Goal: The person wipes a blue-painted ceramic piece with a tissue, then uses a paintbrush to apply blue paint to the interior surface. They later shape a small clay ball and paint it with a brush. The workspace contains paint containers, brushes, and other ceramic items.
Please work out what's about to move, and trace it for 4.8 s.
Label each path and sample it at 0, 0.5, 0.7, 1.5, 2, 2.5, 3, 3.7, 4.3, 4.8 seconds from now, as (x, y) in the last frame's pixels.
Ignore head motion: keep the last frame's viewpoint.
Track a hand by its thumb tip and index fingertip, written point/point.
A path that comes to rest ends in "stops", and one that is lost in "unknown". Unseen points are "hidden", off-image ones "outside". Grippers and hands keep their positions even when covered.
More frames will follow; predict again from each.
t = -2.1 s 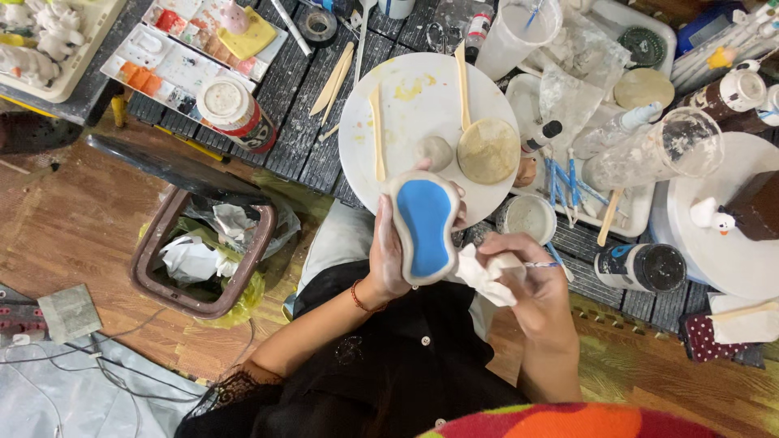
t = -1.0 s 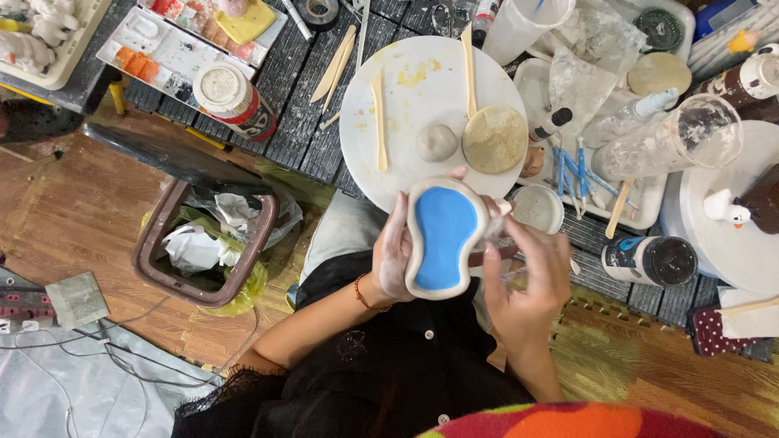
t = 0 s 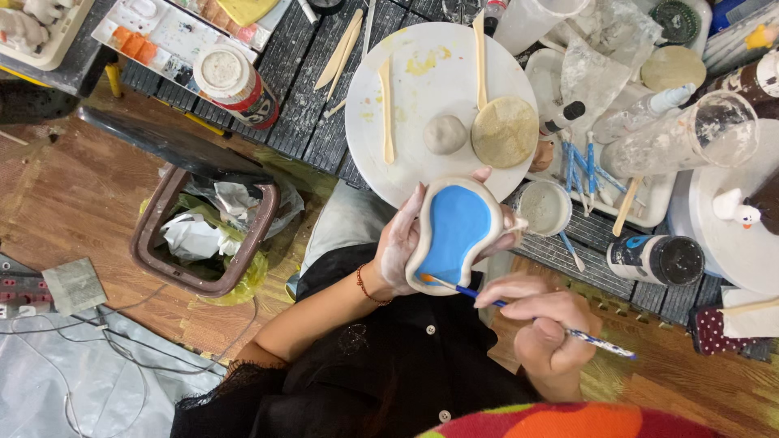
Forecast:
clay dish with blue interior: (454, 235) (454, 236) (461, 236) (455, 244) (459, 256) (461, 257) (459, 268) (461, 258) (465, 257) (467, 247)
crumpled white tissue: (515, 225) (515, 226) (512, 216) (515, 237) (512, 260) (509, 283) (506, 308) (519, 277) (525, 254) (510, 225)
blue paintbrush with orange bristles: (517, 313) (521, 295) (509, 307) (532, 288) (541, 297) (506, 315) (536, 297) (664, 320) (547, 298) (546, 307)
left hand: (418, 178)/(490, 171) (428, 181)/(495, 175) (435, 198)/(487, 177) (435, 186)/(496, 192) (444, 189)/(509, 205) (454, 191)/(522, 219) (456, 200)/(523, 235) (452, 193)/(523, 228) (444, 201)/(514, 209) (439, 210)/(492, 189)
right hand: (532, 315)/(528, 308) (552, 354)/(516, 314) (494, 308)/(500, 305) (527, 317)/(517, 286) (531, 331)/(525, 289) (510, 325)/(491, 312) (531, 298)/(524, 282) (750, 379)/(688, 344) (563, 317)/(561, 293) (558, 312)/(557, 301)

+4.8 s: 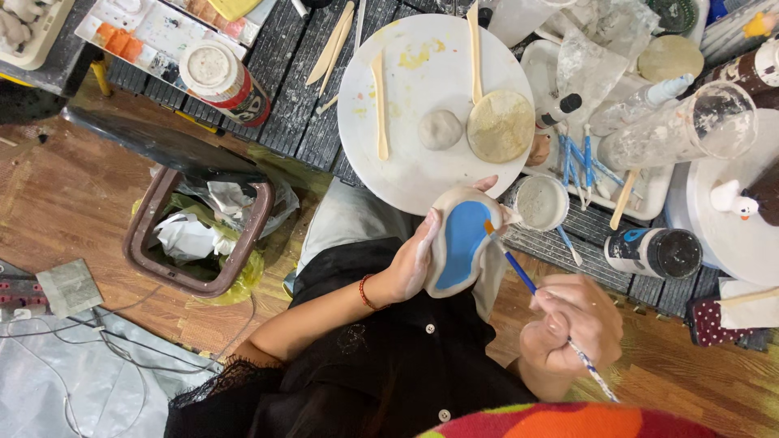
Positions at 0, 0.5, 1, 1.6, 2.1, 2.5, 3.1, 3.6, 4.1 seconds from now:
clay dish with blue interior: (464, 242) (460, 239) (457, 249) (458, 250) (455, 243) (430, 226) (371, 197) (422, 194) (459, 188)
crumpled white tissue: (508, 219) (504, 210) (518, 240) (521, 240) (511, 238) (482, 214) hidden hidden hidden
blue paintbrush with orange bristles: (544, 304) (546, 307) (593, 287) (613, 281) (559, 231) (530, 208) (515, 134) (494, 110) (494, 110)
left hand: (435, 204)/(489, 182) (432, 207)/(480, 178) (424, 190)/(497, 197) (421, 193)/(500, 199) (428, 184)/(494, 196) (395, 170)/(463, 176) (330, 150)/(390, 147) (383, 150)/(429, 152) (450, 200)/(420, 138)
right hand: (557, 309)/(556, 297) (562, 314)/(553, 291) (620, 326)/(613, 298) (644, 322)/(624, 296) (495, 251)/(527, 267) (482, 229)/(513, 242) (503, 154)/(495, 134) (485, 173)/(487, 123) (455, 229)/(507, 163)

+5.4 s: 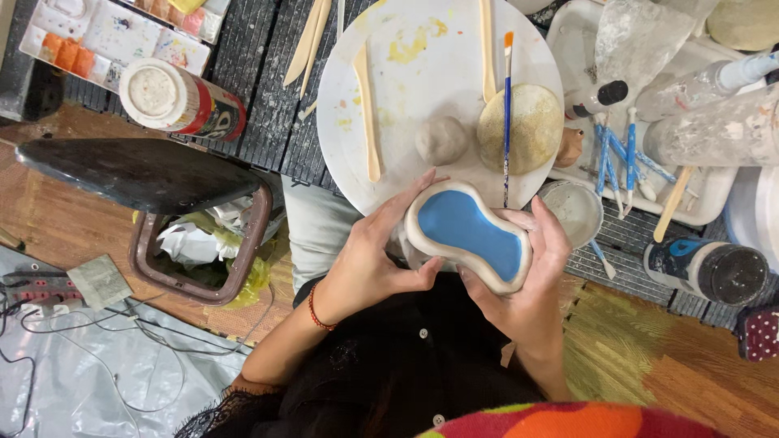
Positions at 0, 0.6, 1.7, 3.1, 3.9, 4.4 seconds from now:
clay dish with blue interior: (469, 235) (470, 239) (475, 242) (481, 245) (483, 245) (488, 241)
crumpled white tissue: (411, 251) (408, 247) (415, 248) (424, 247) (427, 248) (417, 232)
left hand: (439, 267)/(430, 171) (435, 268)/(431, 176) (440, 272)/(437, 176) stops
right hand: (463, 265)/(541, 202) (465, 270)/(548, 209) (470, 271)/(556, 212) (473, 273)/(559, 226) (473, 273)/(564, 227) (475, 268)/(570, 225)

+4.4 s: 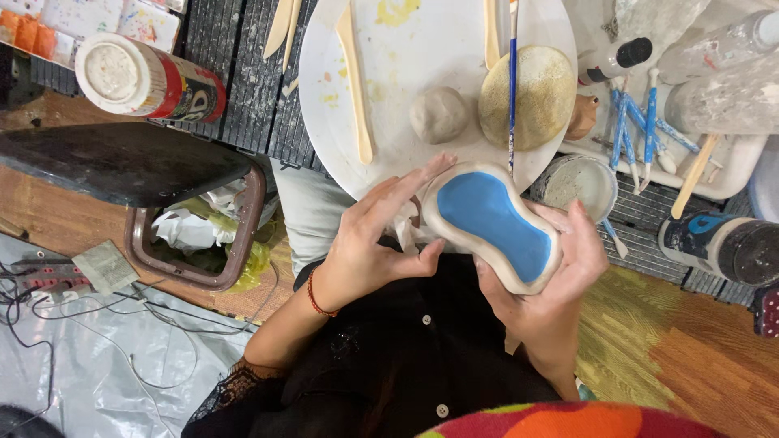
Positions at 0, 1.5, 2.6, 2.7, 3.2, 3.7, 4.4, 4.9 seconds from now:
clay dish with blue interior: (491, 227) (500, 219) (453, 187) (458, 187) (453, 192) (267, 153) (389, 210) (384, 266)
crumpled white tissue: (407, 229) outside outside stops
small gray clay ball: (439, 114) (439, 114) (439, 114) (439, 114) (439, 114) (439, 114) (492, 166) (497, 258)
left hand: (438, 249)/(437, 163) (389, 47)/outside (405, 205)/(428, 127) (402, 212)/(431, 130) (427, 215)/(423, 165) (262, 157)/(266, 107) (383, 152)/(389, 125) (410, 204)/(352, 145)
right hand: (477, 255)/(581, 209) (486, 236)/(573, 214) (433, 257)/(533, 140) (446, 248)/(537, 139) (480, 234)/(526, 126) (433, 150)/(442, 85) (462, 196)/(508, 131) (506, 261)/(491, 207)

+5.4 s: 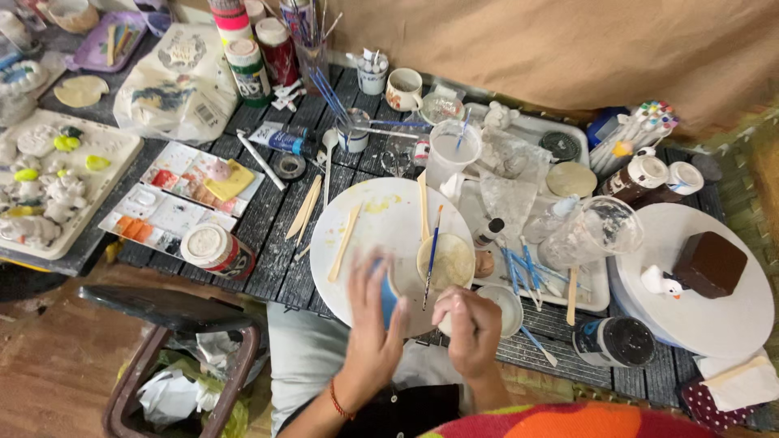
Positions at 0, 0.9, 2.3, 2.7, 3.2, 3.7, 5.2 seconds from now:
clay dish with blue interior: (387, 296) (442, 424) stops
small gray clay ball: (448, 321) (467, 377) (412, 314) (451, 309) (446, 324) (441, 328) hidden
left hand: (412, 305)/(391, 260) (474, 373)/(475, 251) (308, 240)/(371, 148) (338, 287)/(387, 176) (404, 277)/(436, 170) (360, 268)/(407, 149) (466, 244)/(437, 169)
right hand: (460, 301)/(442, 317) (464, 322)/(472, 232) (364, 394)/(364, 317) (460, 300)/(488, 194) (424, 397)/(456, 304) (430, 347)/(463, 257) (468, 245)/(435, 211)

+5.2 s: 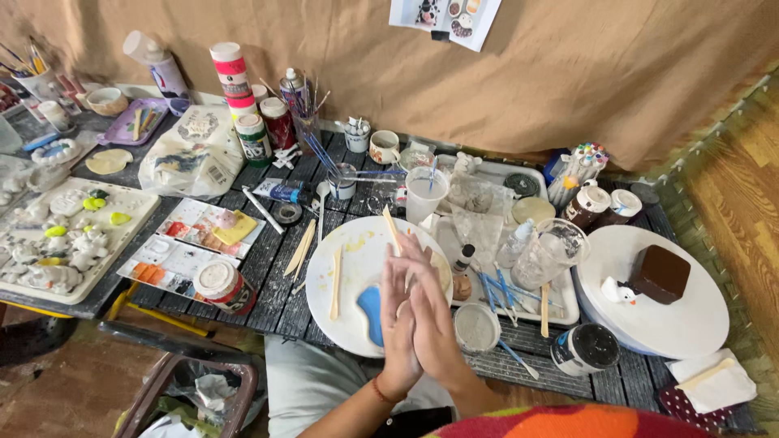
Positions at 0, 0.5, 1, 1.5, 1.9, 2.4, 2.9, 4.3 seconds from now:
small gray clay ball: hidden (411, 319) (410, 315) (408, 312) (406, 310) (402, 315) (387, 296) hidden
left hand: (417, 290)/(394, 242) (362, 275)/(396, 237) (391, 284)/(432, 251) (367, 274)/(412, 245) (359, 271)/(402, 236) (358, 273)/(405, 243) (354, 271)/(385, 237) (389, 280)/(436, 255)
right hand: (415, 286)/(392, 267) (388, 331)/(399, 285) (365, 334)/(376, 265) (380, 307)/(405, 228) (385, 324)/(426, 247) (403, 298)/(415, 249) (399, 335)/(405, 297) (404, 312)/(428, 250)

